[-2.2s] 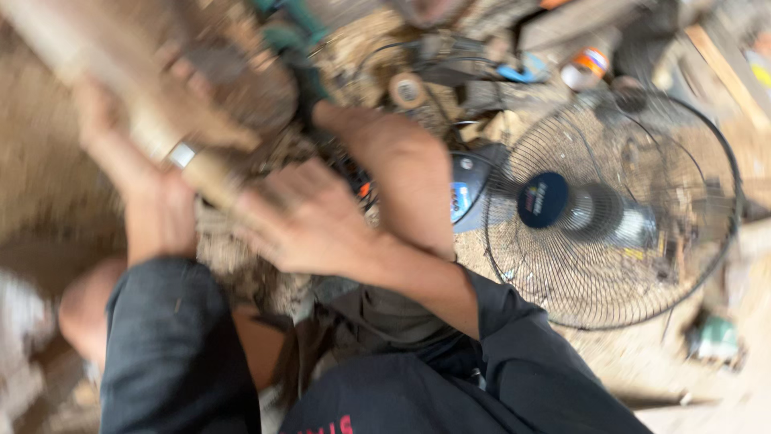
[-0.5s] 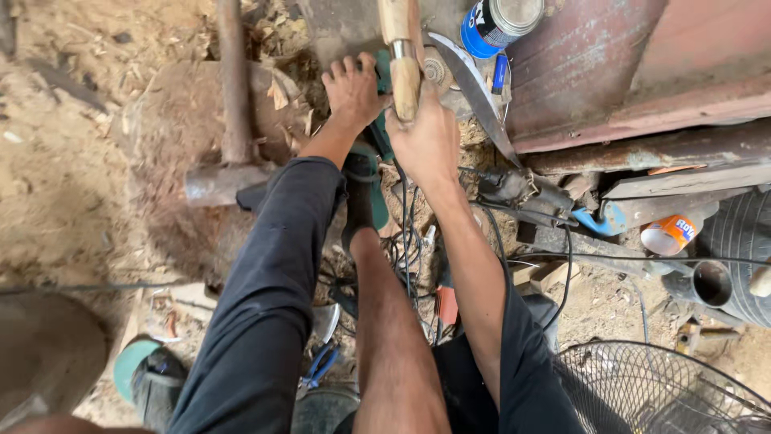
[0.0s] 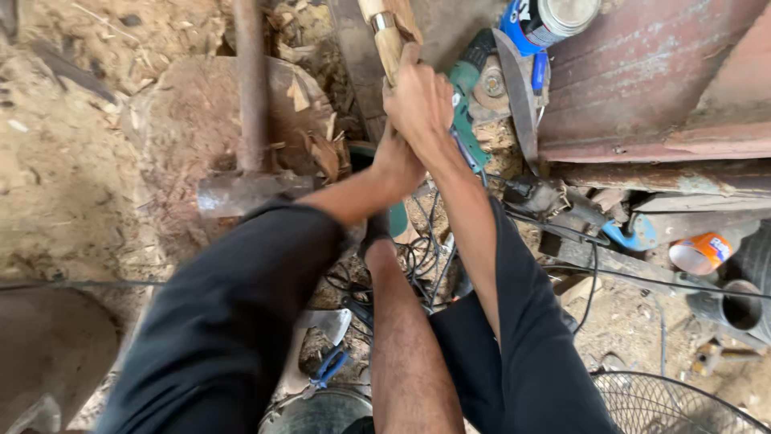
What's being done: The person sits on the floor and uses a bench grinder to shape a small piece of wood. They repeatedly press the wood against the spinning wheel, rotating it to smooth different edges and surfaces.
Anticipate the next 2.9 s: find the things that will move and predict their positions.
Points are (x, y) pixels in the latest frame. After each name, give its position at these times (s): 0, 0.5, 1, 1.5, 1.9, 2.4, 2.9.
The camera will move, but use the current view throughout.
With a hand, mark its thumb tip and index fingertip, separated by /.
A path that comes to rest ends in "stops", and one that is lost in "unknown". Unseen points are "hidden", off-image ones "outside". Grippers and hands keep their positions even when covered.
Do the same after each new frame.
knife with curved wooden handle in wooden sheath: (385, 17) (363, 125) outside stops
green heat gun: (464, 90) (342, 400) stops
curved wooden handle blank: hidden (233, 300) (233, 300) (233, 300) (243, 279) (250, 264) (276, 275)
left hand: (420, 164)/(422, 137) (345, 376)/(346, 339) outside outside unknown
right hand: (389, 78)/(415, 55) (418, 96)/(429, 84) (154, 155)/(195, 103) (158, 166)/(155, 154) (96, 297)/(105, 237) (262, 293)/(271, 257) (274, 298)/(285, 266)

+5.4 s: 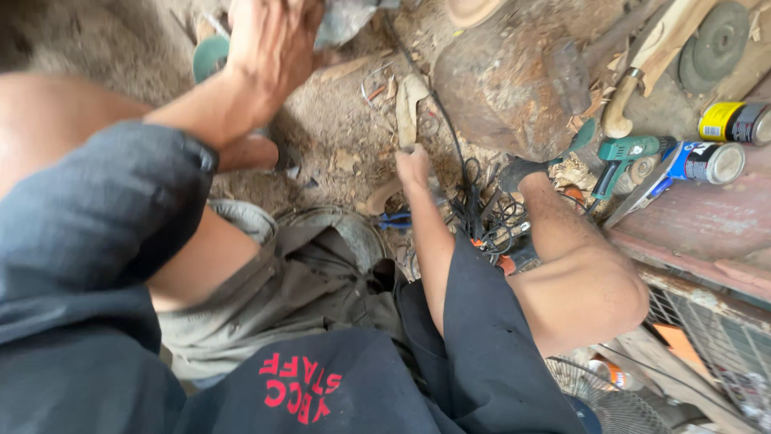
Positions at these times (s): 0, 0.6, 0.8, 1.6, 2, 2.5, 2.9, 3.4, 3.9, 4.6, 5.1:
curved wooden handle blank: (410, 111) (405, 105) (433, 92) (478, 116) (484, 48) (470, 31) (477, 32) (492, 32) (506, 36) (500, 45) (499, 69)
right hand: (398, 150)/(405, 145) (408, 125)/(414, 123) (433, 126)/(436, 120) (527, 82)/(510, 52) (508, 27)/(497, 3) (481, 14)/outside (482, 9)/outside (486, 2)/outside (493, 8)/outside (495, 5)/outside (570, 26)/(536, 21)

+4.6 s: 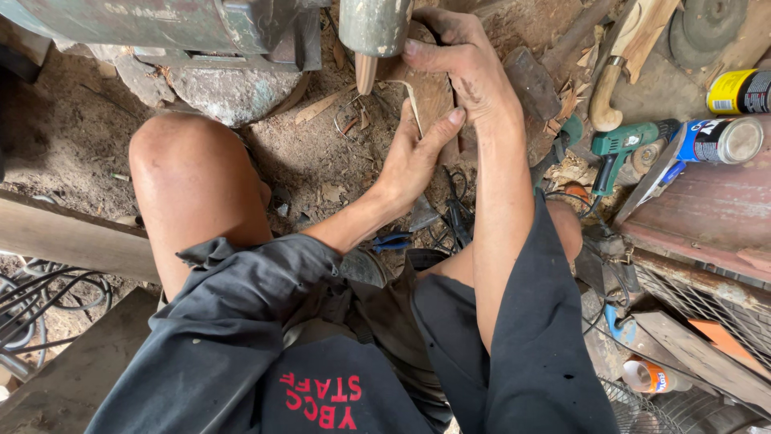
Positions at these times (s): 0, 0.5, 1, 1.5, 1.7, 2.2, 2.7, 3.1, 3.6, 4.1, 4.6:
curved wooden handle blank: (425, 87) (430, 107) (422, 147) (421, 127) (426, 118) (433, 121) (438, 123) (430, 114) (378, 101) (379, 82) (382, 74)
left hand: (456, 116)/(441, 92) (432, 161)/(420, 121) (389, 134)/(391, 136) (408, 168)/(402, 141) (427, 190)/(414, 139) (430, 193)/(418, 140) (428, 187)/(405, 120) (430, 194)/(420, 137) (415, 163)/(399, 130) (420, 124)/(401, 102) (419, 96)/(410, 104)
right hand: (408, 56)/(396, 18) (481, 59)/(459, 54) (468, 136)/(463, 125) (439, 136)/(421, 113) (450, 118)/(426, 109) (464, 101)/(453, 74) (474, 101)/(457, 86) (448, 105)/(460, 53) (390, 101)/(403, 22) (393, 49)/outside (400, 21)/outside

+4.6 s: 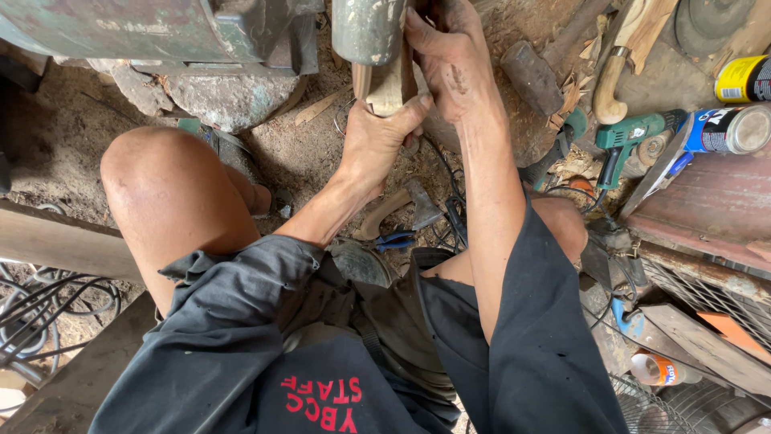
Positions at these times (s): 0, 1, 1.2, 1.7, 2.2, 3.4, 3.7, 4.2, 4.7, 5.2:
curved wooden handle blank: (392, 80) (384, 112) (387, 111) (441, 132) (425, 120) (383, 83) (382, 88) (389, 107) (385, 95) (386, 76)
left hand: (430, 102)/(420, 109) (425, 174)/(411, 152) (427, 175)/(417, 159) (413, 137)/(407, 103) (423, 142)/(421, 108) (390, 120)/(398, 103) (387, 127)/(397, 105) (397, 163)/(406, 136) (397, 138)/(402, 112) (397, 110)/(400, 97)
right hand: (411, 25)/outside (395, 116)/(399, 45) (398, 113)/(409, 39) (458, 152)/(466, 124) (435, 138)/(437, 105) (395, 57)/outside (394, 64)/outside (399, 103)/(412, 22) (399, 68)/outside (409, 36)/outside

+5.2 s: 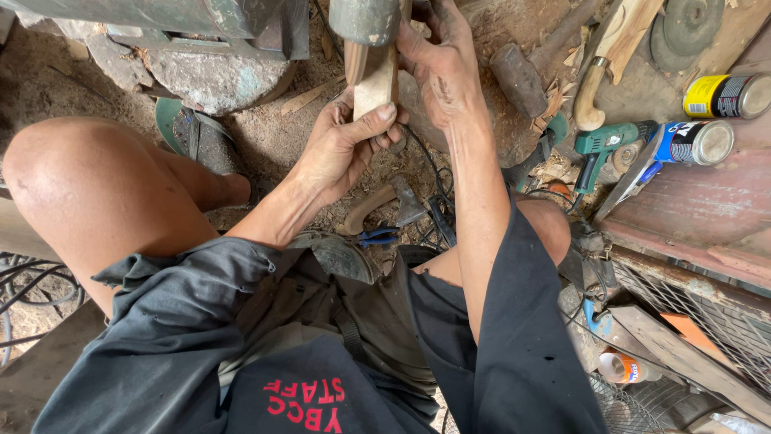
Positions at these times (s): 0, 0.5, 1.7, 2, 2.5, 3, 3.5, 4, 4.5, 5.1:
curved wooden handle blank: (377, 75) (375, 92) (377, 70) (378, 62) (382, 58) (380, 58) (370, 83) (370, 72) (374, 65) (375, 68)
left hand: (387, 110)/(390, 96) (387, 154)/(389, 126) (385, 114)/(398, 105) (388, 93)/(398, 90) (391, 75)/(394, 76) (391, 88)/(398, 88) (382, 142)/(395, 136) (384, 115)/(398, 111) (386, 90)/(399, 87) (388, 88)/(399, 86)
right hand: (402, 36)/outside (398, 85)/(410, 12) outside outside outside outside (394, 3)/outside outside outside outside

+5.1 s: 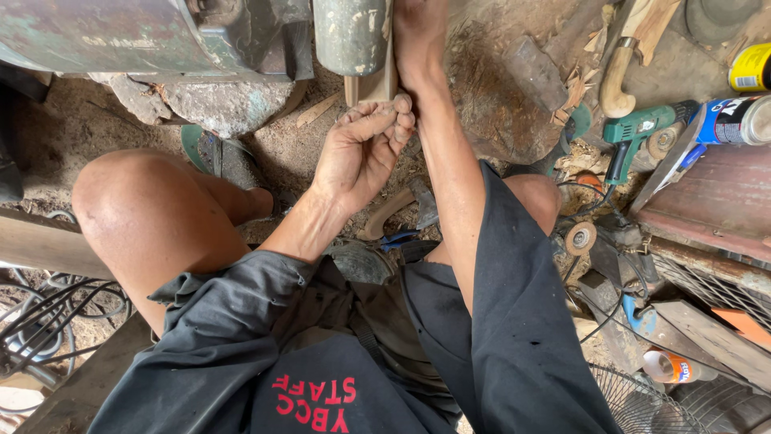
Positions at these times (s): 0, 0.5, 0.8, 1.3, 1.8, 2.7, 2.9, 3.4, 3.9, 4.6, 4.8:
curved wooden handle blank: (378, 82) (376, 97) (412, 123) (407, 128) (393, 122) (392, 112) (396, 106) (393, 104) (395, 111) (402, 132) (402, 133)
left hand: (390, 105)/(400, 102) (379, 151)/(401, 149) (393, 179)/(384, 150) (376, 161)/(366, 129) (355, 151)/(354, 114) (390, 149)/(380, 107) (403, 149)/(376, 100) (393, 139)/(386, 105) (413, 156)/(398, 105) (420, 166)/(422, 140) (420, 169)/(424, 145)
right hand: outside (398, 20)/outside (457, 77)/(442, 45) (457, 112)/(437, 81) (434, 118)/(418, 91) (426, 103)/(404, 77) (424, 93)/(405, 63) (417, 96)/(401, 63) (415, 82)/(395, 55) (409, 86)/(397, 67) (403, 84)/(400, 76)

